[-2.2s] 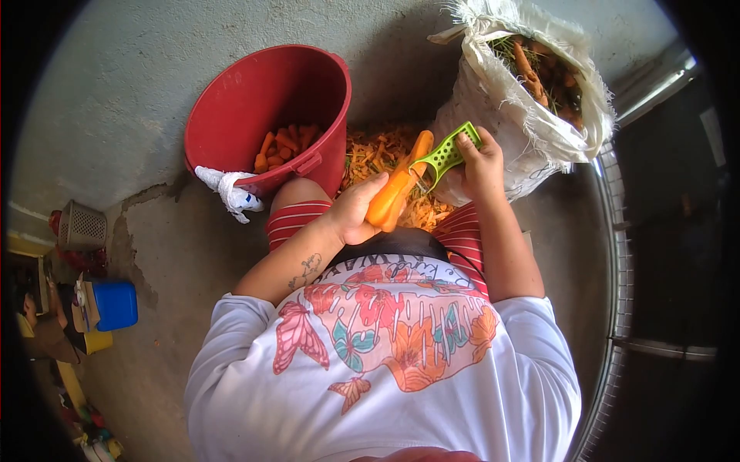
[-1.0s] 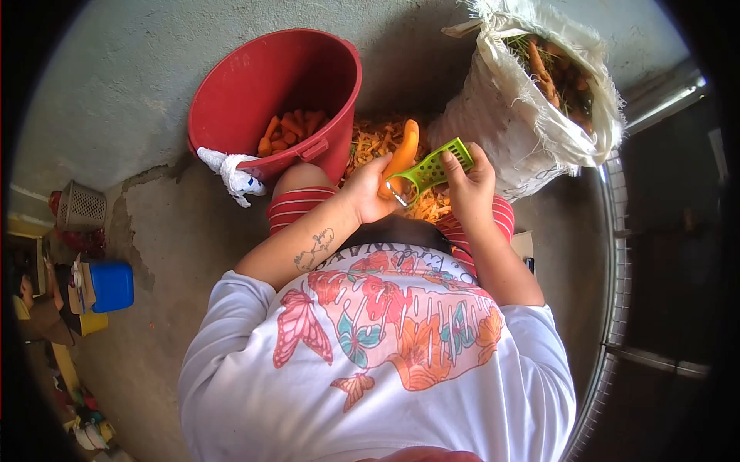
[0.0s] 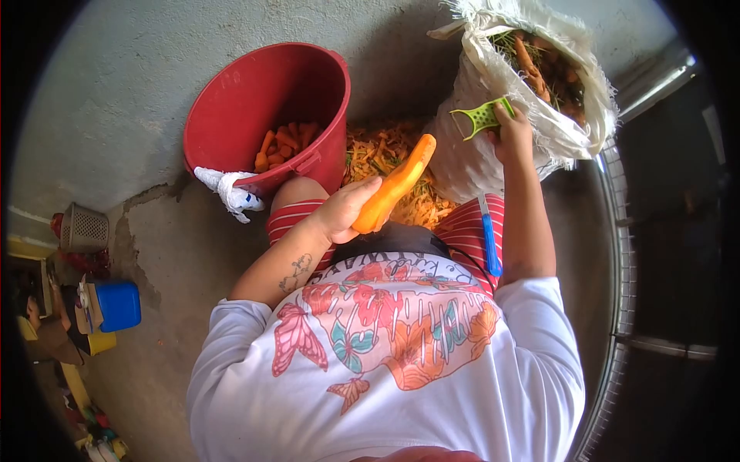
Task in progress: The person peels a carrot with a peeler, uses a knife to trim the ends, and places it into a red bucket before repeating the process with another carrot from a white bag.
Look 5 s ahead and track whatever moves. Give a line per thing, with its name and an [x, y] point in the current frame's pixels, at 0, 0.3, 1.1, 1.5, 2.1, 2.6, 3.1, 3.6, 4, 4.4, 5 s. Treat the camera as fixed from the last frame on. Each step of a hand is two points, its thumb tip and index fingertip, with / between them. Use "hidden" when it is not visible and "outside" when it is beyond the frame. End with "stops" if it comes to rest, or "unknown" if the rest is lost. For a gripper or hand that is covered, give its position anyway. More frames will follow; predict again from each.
large peeled carrot: [395, 185] [396, 176] [390, 174] [385, 163] [387, 168] [387, 167] [397, 180] [383, 172] [382, 166] [381, 166] [397, 180]
green plastic peeler: [482, 117] [423, 176] [447, 156] [427, 181] [435, 163] [407, 174] [432, 149] [451, 117] [399, 177] [407, 172] [442, 138]
left hand: [377, 177]/[398, 191] [379, 168]/[396, 179] [373, 173]/[387, 177] [370, 163]/[385, 166] [368, 161]/[387, 169] [376, 162]/[400, 162] [380, 175]/[404, 180] [366, 171]/[386, 176] [368, 163]/[387, 169] [368, 160]/[390, 160] [381, 171]/[406, 183]
right hand: [497, 103]/[492, 105] [442, 141]/[432, 138] [466, 133]/[459, 132] [425, 154]/[422, 142] [440, 133]/[437, 128] [417, 151]/[418, 140] [444, 126]/[445, 117] [462, 105]/[463, 102] [413, 146]/[402, 143] [423, 148]/[419, 142] [452, 119]/[451, 116]

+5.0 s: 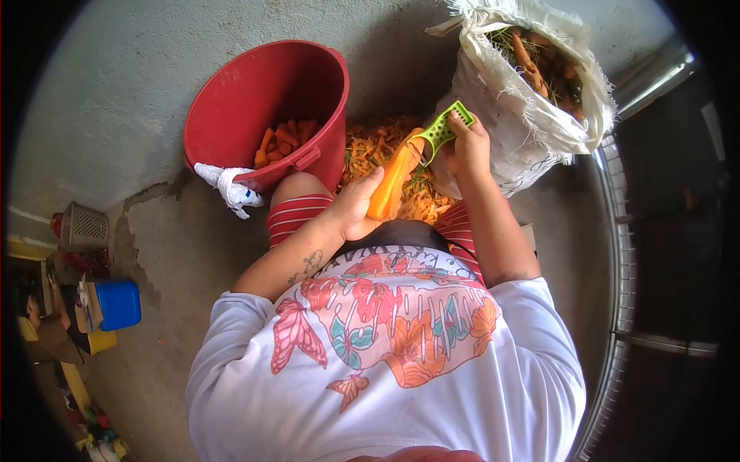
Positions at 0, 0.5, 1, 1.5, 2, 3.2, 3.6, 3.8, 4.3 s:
large peeled carrot: [395, 173] [380, 157] [372, 159] [378, 160] [388, 172] [376, 164] [380, 164] [381, 164] [388, 178]
green plastic peeler: [441, 132] [433, 132] [435, 136] [399, 164] [426, 136] [408, 163] [401, 171] [402, 173] [424, 149]
left hand: [379, 164]/[405, 177] [361, 150]/[387, 160] [358, 154]/[379, 158] [364, 154]/[388, 158] [373, 163]/[398, 174] [365, 150]/[385, 156] [371, 155]/[395, 161] [372, 158]/[397, 162] [374, 165]/[395, 179]
right hand: [450, 113]/[449, 110] [442, 114]/[433, 110] [455, 122]/[448, 119] [411, 140]/[410, 136] [437, 115]/[436, 114] [426, 138]/[421, 135] [411, 146]/[409, 142] [411, 146]/[408, 145] [436, 128]/[432, 127]

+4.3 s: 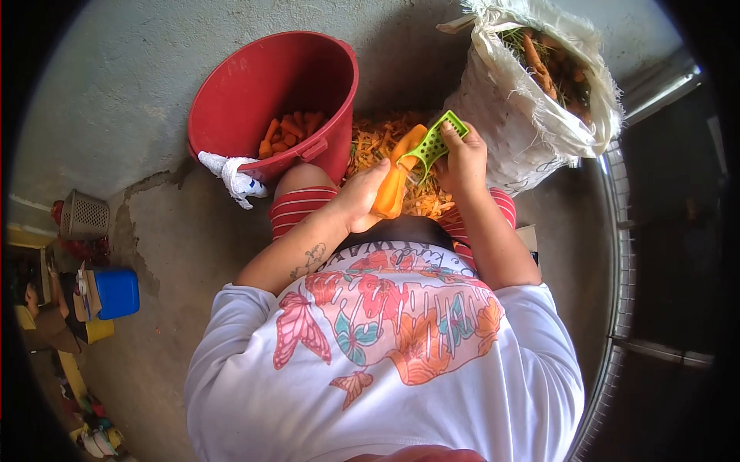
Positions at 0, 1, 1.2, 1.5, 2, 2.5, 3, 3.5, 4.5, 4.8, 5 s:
large peeled carrot: [397, 172] [390, 157] [389, 156] [392, 158] [384, 161] [395, 175] [394, 178] [388, 163] [380, 160] [387, 162] [391, 167]
green plastic peeler: [434, 144] [439, 133] [453, 121] [426, 130] [409, 163] [433, 141] [456, 123] [416, 160] [415, 163] [407, 169] [409, 171]
left hand: [383, 158]/[403, 174] [376, 148]/[399, 160] [374, 147]/[399, 158] [379, 151]/[397, 157] [375, 150]/[398, 156] [383, 164]/[398, 173] [381, 167]/[393, 172] [375, 148]/[398, 156] [369, 151]/[393, 153] [380, 153]/[402, 155] [385, 157]/[408, 160]
right hand: [446, 124]/[443, 123] [460, 111]/[443, 104] [481, 107]/[471, 105] [444, 115]/[442, 115] [419, 139]/[419, 137] [442, 124]/[440, 125] [467, 109]/[466, 112] [432, 136]/[416, 128] [423, 142]/[423, 138] [414, 148]/[417, 143] [416, 146]/[417, 143]

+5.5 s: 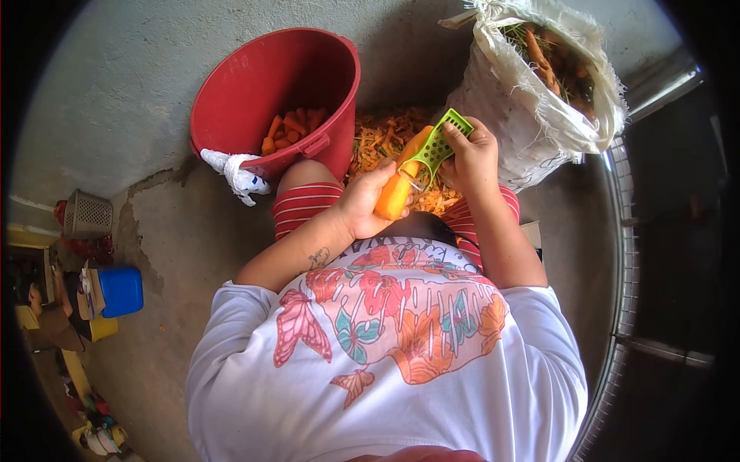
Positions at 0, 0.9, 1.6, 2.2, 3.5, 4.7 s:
large peeled carrot: [402, 174] [394, 163] [390, 154] [395, 140] [398, 174] [399, 170]
green plastic peeler: [436, 148] [461, 133] [430, 175] [421, 171] [427, 168] [457, 163]
left hand: [392, 161]/[411, 169] [377, 155]/[400, 162] [378, 148]/[396, 146] [391, 163]/[386, 139] [391, 163]/[411, 172] [387, 159]/[399, 163]
right hand: [447, 123]/[445, 122] [479, 111]/[467, 110] [437, 144]/[422, 139] [435, 143]/[413, 143] [432, 152]/[434, 143] [463, 147]/[449, 138]

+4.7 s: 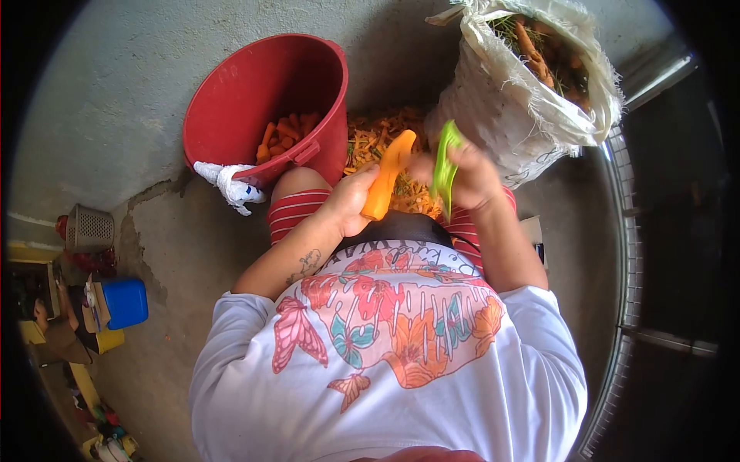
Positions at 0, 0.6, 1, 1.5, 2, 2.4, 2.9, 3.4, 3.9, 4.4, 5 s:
large peeled carrot: [388, 174] [389, 173] [389, 175] [393, 177] [376, 157] [383, 158] [380, 161] [381, 164] [386, 169] [395, 193] [384, 173]
green plastic peeler: [445, 165] [456, 154] [472, 133] [446, 170] [416, 190] [444, 165] [449, 141] [419, 176] [412, 172] [443, 148] [442, 175]
left hand: [375, 164]/[388, 167] [374, 164]/[389, 168] [374, 167]/[387, 168] [380, 167]/[393, 170] [363, 150]/[376, 149] [365, 154]/[382, 154] [373, 153]/[396, 161] [369, 156]/[391, 161] [376, 161]/[401, 167] [387, 178]/[409, 192] [374, 164]/[395, 175]
right hand: [451, 149]/[436, 140] [468, 136]/[454, 128] [487, 121]/[483, 117] [452, 149]/[452, 150] [423, 191]/[427, 181] [443, 163]/[464, 163] [461, 132]/[459, 129] [426, 162]/[426, 152] [419, 156]/[421, 148] [449, 132]/[450, 129] [448, 161]/[430, 147]

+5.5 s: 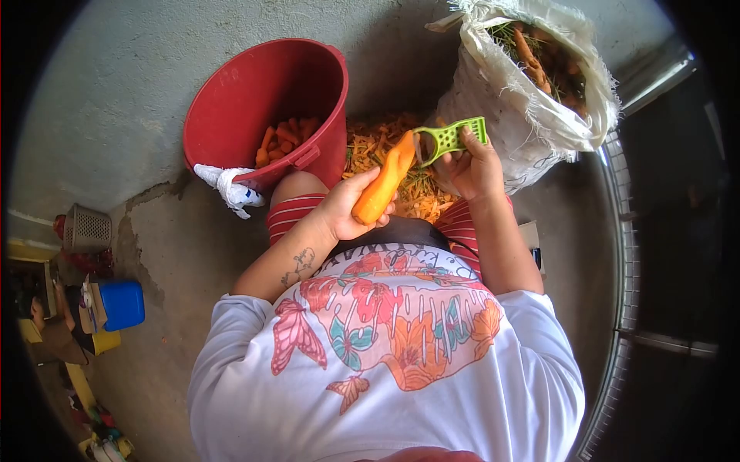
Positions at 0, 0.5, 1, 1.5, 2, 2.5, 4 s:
large peeled carrot: [385, 179] [382, 185] [382, 179] [389, 196] [388, 191] [383, 188] [397, 188]
green plastic peeler: [450, 139] [435, 159] [405, 177] [429, 151] [435, 141] [485, 129] [431, 163]
left hand: [375, 169]/[399, 178] [373, 172]/[393, 182] [374, 169]/[397, 180] [382, 180]/[400, 190] [380, 176]/[394, 186] [374, 176]/[389, 188] [396, 191]/[402, 169]
right hand: [467, 130]/[462, 126] [445, 138]/[443, 136] [414, 157]/[417, 150] [433, 136]/[435, 136] [443, 126]/[445, 126] [491, 120]/[492, 120] [433, 155]/[436, 147]

